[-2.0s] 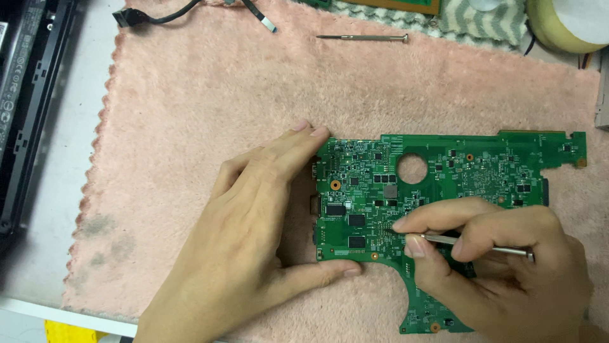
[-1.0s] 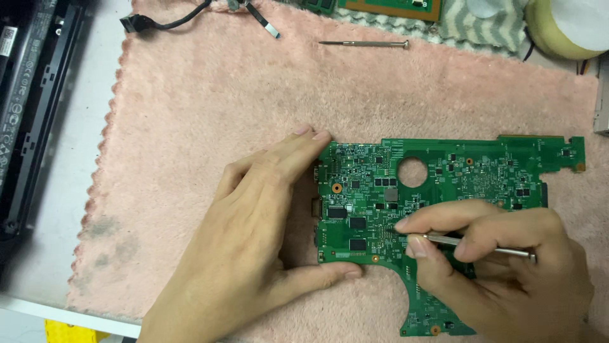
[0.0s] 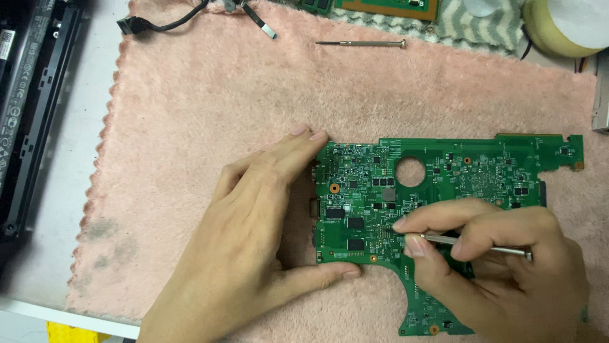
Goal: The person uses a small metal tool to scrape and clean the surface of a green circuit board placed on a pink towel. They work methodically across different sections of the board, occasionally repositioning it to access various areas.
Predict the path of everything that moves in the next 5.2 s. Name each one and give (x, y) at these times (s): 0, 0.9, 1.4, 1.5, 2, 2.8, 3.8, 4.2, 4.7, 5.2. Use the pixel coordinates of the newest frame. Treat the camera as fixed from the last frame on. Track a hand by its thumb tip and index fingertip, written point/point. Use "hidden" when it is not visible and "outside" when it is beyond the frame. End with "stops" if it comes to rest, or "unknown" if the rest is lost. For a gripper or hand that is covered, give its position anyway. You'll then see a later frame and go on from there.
small silver precision screwdriver: (451, 241) (446, 249) (460, 243) (461, 239) (453, 237) (453, 237) (463, 233) (460, 236) (466, 234) (466, 234)
right hand: (421, 248)/(461, 246) (413, 255)/(460, 254) (426, 249)/(474, 246) (429, 240)/(476, 243) (424, 243)/(467, 243) (424, 242)/(468, 242) (430, 235)/(480, 236) (429, 239)/(476, 237) (433, 238)/(482, 237) (435, 239)/(481, 240)

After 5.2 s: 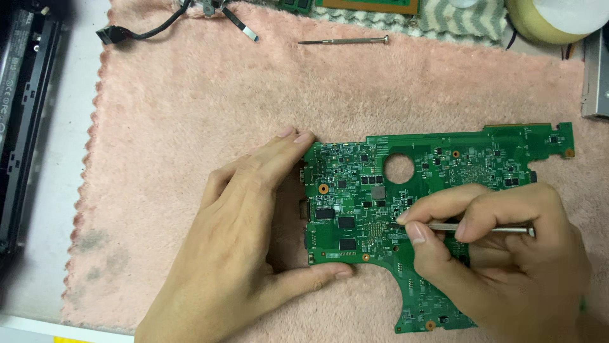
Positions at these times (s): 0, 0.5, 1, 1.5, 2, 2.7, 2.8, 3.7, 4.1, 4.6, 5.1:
small silver precision screwdriver: (453, 227) (450, 227) (450, 228) (448, 228) (447, 227) (447, 229) (447, 229) (443, 229) (440, 228) stops
right hand: (423, 233)/(468, 232) (416, 229)/(467, 227) (421, 232)/(466, 230) (418, 226)/(465, 230) (418, 231)/(462, 227) (417, 232)/(462, 228) (421, 235)/(461, 229) (410, 228)/(464, 231) (408, 230)/(459, 232) (406, 239)/(451, 231) (408, 234)/(456, 234)

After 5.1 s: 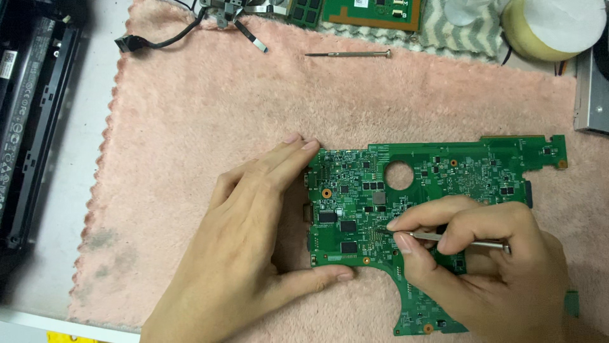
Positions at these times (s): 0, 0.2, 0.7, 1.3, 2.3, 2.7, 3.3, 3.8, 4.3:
right hand: (407, 239)/(453, 240) (405, 240)/(452, 239) (407, 242)/(446, 241) (411, 246)/(450, 238) (412, 246)/(457, 247) (408, 258)/(441, 249) (405, 248)/(451, 248) (406, 247)/(453, 253) (408, 246)/(446, 258)

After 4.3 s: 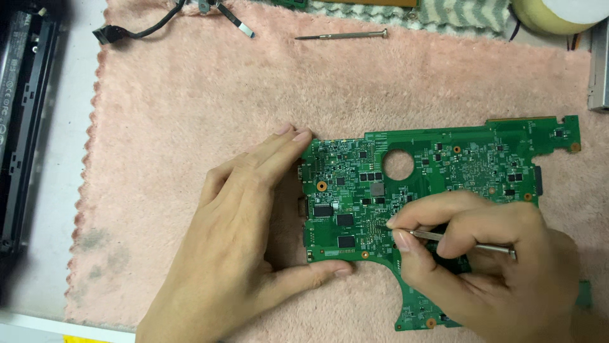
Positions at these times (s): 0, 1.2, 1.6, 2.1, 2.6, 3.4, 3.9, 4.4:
left hand: (350, 279)/(304, 138) (356, 275)/(314, 150) (350, 274)/(307, 149) stops
right hand: (407, 238)/(448, 250) (400, 234)/(445, 237) (402, 235)/(451, 237) (403, 238)/(451, 239) (404, 243)/(448, 246) (405, 243)/(451, 240) (402, 245)/(452, 247) (409, 244)/(457, 243)

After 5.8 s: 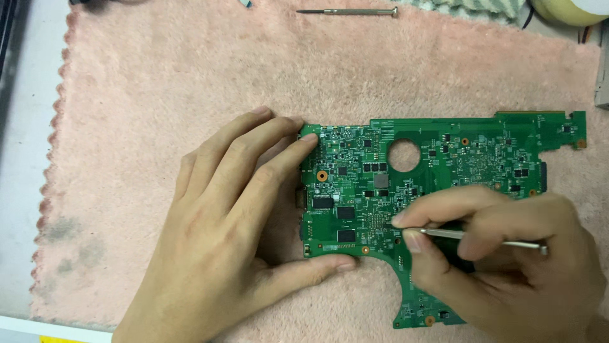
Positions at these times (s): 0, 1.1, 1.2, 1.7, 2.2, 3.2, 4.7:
small silver precision screwdriver: (459, 234) (459, 235) (454, 234) (455, 234) (453, 233) (442, 231) (442, 234)
right hand: (420, 245)/(471, 240) (414, 241)/(479, 233) (414, 241)/(473, 237) (414, 242)/(477, 235) (414, 236)/(468, 233) (414, 244)/(457, 233) (403, 236)/(458, 238)

